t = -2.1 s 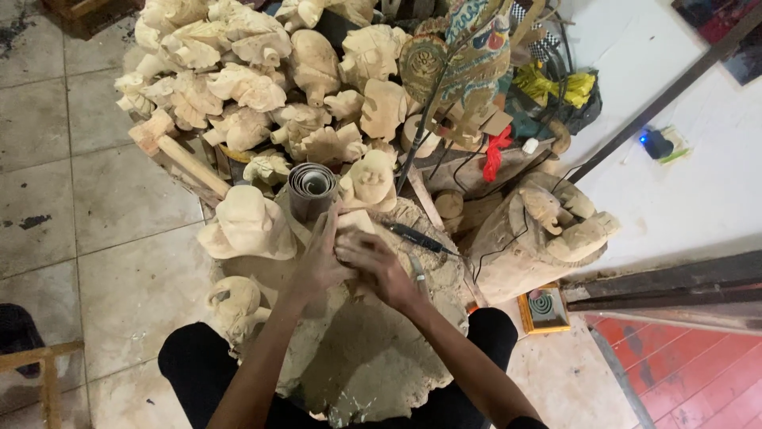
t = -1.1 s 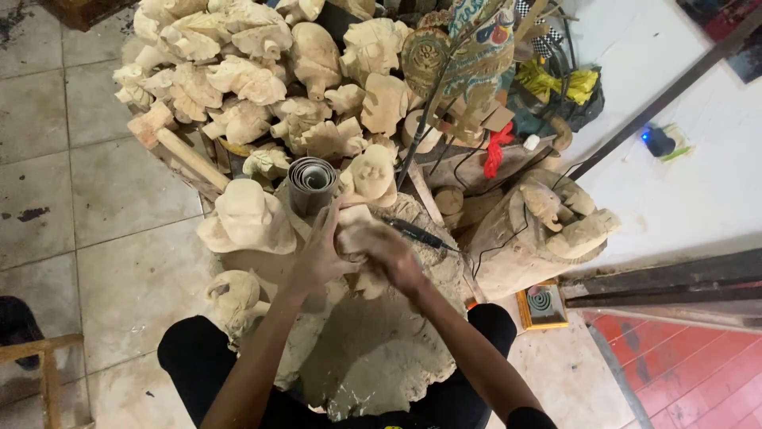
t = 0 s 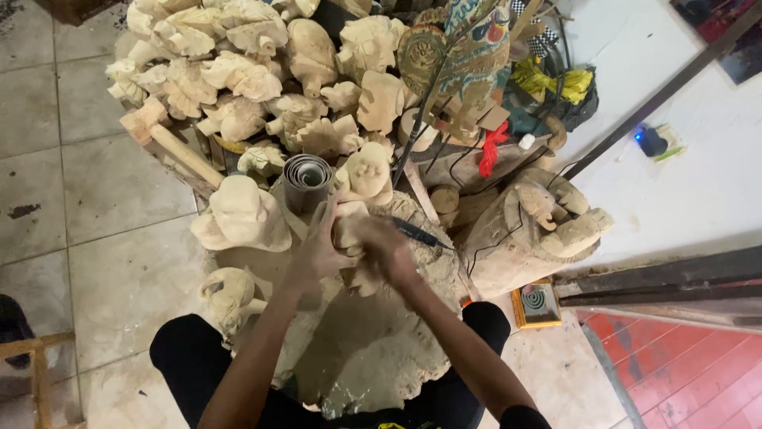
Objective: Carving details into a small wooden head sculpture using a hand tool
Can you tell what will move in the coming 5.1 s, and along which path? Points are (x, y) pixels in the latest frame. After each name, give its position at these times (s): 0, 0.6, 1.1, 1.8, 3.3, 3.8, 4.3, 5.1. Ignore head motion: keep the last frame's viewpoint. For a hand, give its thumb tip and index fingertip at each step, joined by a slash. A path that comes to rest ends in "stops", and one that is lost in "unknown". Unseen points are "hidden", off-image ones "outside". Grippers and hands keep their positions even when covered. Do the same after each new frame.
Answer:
small piece of sandpaper: hidden hidden hidden hidden hidden (340, 233) (342, 241) (371, 225)
left hand: (364, 263)/(338, 189) (360, 265)/(336, 193) (372, 265)/(347, 190) (365, 266)/(347, 190) (368, 265)/(336, 186) (360, 262)/(326, 188) (359, 263)/(325, 184) (355, 252)/(319, 181)
right hand: (366, 225)/(360, 218) (368, 223)/(359, 218) (358, 236)/(350, 231) (349, 268)/(344, 257) (364, 218)/(357, 212) (349, 248)/(337, 242) (351, 248)/(344, 240) (363, 234)/(352, 229)

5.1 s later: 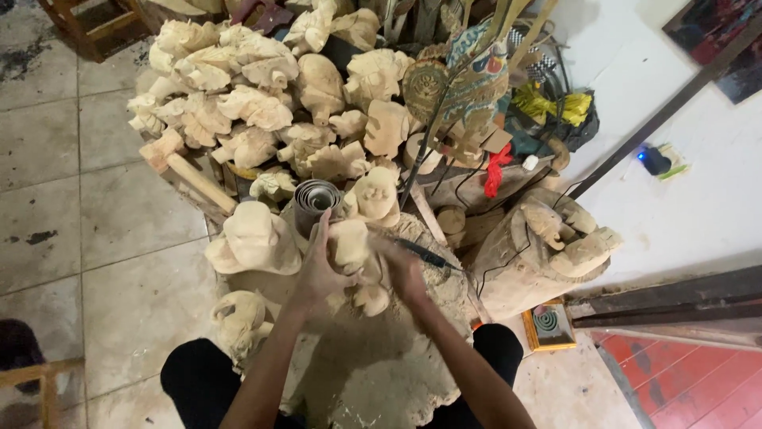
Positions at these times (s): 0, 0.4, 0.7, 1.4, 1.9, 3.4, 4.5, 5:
small carved wooden figurine: (355, 256) (366, 256) (360, 252) (357, 261) (361, 270) (383, 254) (369, 249) (373, 243)
black corded rotary carving tool: (426, 255) (426, 255) (426, 255) (426, 255) (426, 255) (412, 250) (429, 237) (423, 246)
left hand: (363, 273)/(328, 205) (371, 276)/(342, 217) (366, 282)/(349, 225) (353, 305)/(347, 241) (350, 295)/(342, 236) (397, 290)/(380, 231) (387, 265)/(371, 231) (379, 231)/(363, 198)
right hand: (371, 256)/(361, 251) (393, 243)/(389, 233) (379, 249)/(377, 242) (359, 273)/(353, 260) (399, 244)/(397, 236) (394, 281)/(401, 229) (440, 268)/(436, 232) (433, 274)/(433, 238)

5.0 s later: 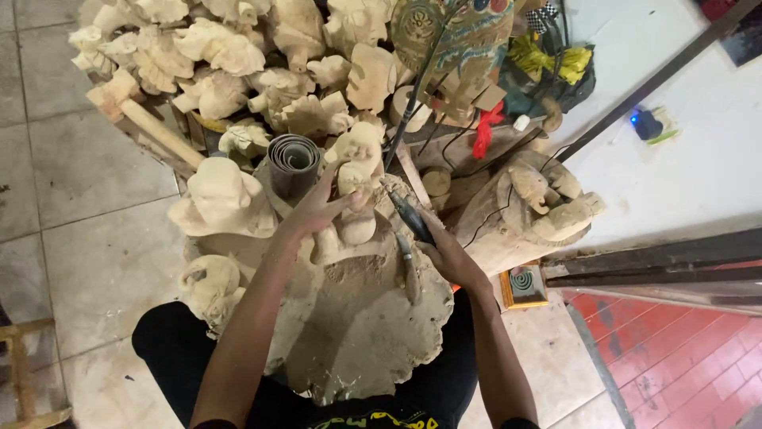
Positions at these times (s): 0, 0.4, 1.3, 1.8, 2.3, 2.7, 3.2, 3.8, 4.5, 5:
black corded rotary carving tool: (411, 218) (404, 233) (375, 238) (378, 238) (384, 232) (383, 236) (381, 242) (392, 240) (388, 245) (389, 248)
left hand: (361, 196)/(344, 159) (362, 188)/(342, 152) (360, 182)/(345, 149) (362, 183)/(348, 148) (363, 184)/(350, 148) stops
right hand: (417, 242)/(418, 204) (393, 251)/(402, 233) (378, 252)/(374, 235) (378, 256)/(372, 235) (389, 246)/(376, 223) (386, 250)/(374, 229) (384, 257)/(375, 244) (383, 251)/(377, 236) (377, 256)/(370, 243) (376, 258)/(367, 243)

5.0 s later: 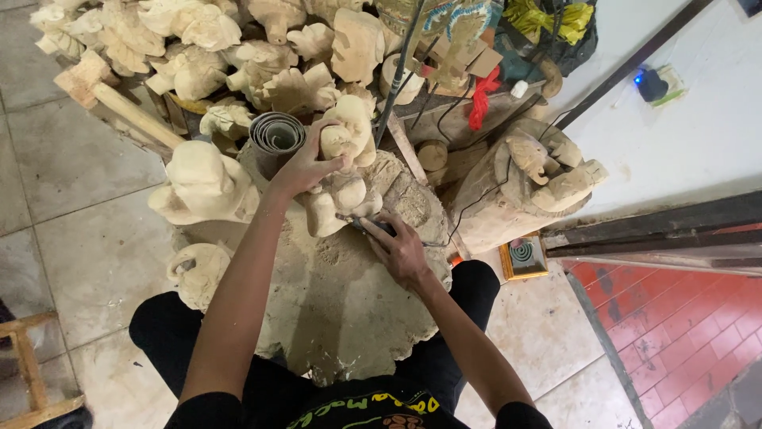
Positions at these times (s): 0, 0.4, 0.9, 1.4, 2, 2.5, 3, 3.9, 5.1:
black corded rotary carving tool: (380, 226) (379, 225) (379, 225) (379, 226) (378, 225) (372, 231) (366, 232) (379, 226) (395, 212)
left hand: (347, 158)/(341, 121) (348, 159)/(342, 123) (346, 160)/(340, 121) (347, 160)/(340, 122) (344, 163)/(337, 123) (344, 161)/(337, 123) (342, 158)/(333, 121) (342, 165)/(334, 123) (362, 187)/(351, 145)
right hand: (370, 236)/(360, 221) (368, 236)/(360, 221) (369, 236)/(359, 223) (370, 235)/(361, 222) (371, 235)/(362, 220) (375, 242)/(365, 226) (368, 245)/(360, 227) (382, 240)/(374, 221) (394, 219)/(387, 201)

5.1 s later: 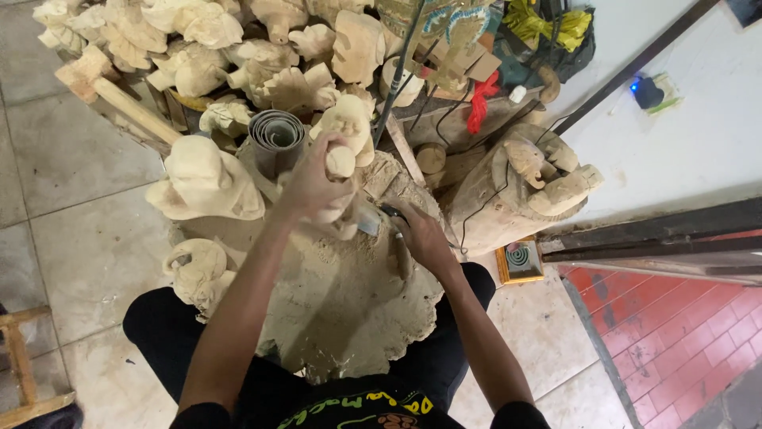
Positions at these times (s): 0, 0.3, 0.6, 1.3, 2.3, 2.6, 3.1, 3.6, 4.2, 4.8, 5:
black corded rotary carving tool: (392, 212) (376, 208) (374, 203) (377, 208) (379, 215) (389, 213) (394, 205) (396, 207) (400, 205) (390, 207) (390, 208)
left hand: (360, 186)/(349, 144) (343, 188)/(341, 146) (347, 173)/(339, 147) stops
right hand: (391, 219)/(384, 200) (375, 217)/(370, 201) (376, 208)/(370, 195) (374, 212)/(368, 199) (370, 218)/(364, 206) (370, 211)/(369, 201) (367, 202)/(369, 197) (368, 210)/(367, 203) (371, 203)/(369, 197) (380, 220)/(371, 204) (380, 216)/(370, 200)

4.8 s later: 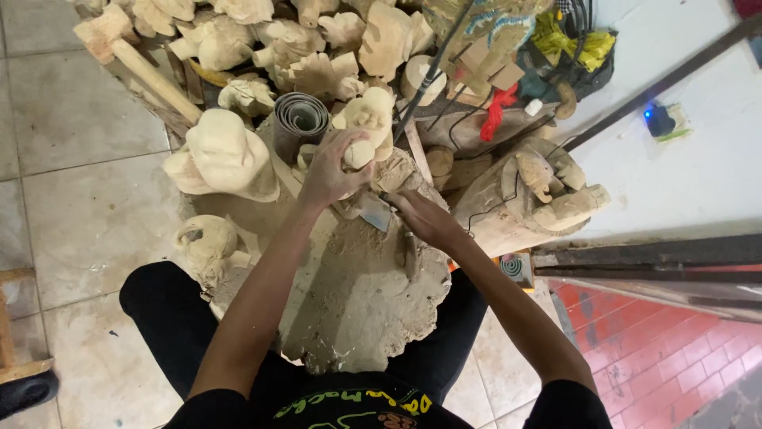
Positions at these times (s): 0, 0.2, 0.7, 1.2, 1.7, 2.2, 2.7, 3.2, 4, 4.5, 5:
right hand: (395, 216)/(387, 198) (396, 212)/(388, 195) (395, 210)/(385, 194) (393, 209)/(390, 196) (394, 208)/(389, 195) (395, 199)/(389, 186) (390, 203)/(387, 187) (392, 206)/(387, 193) stops

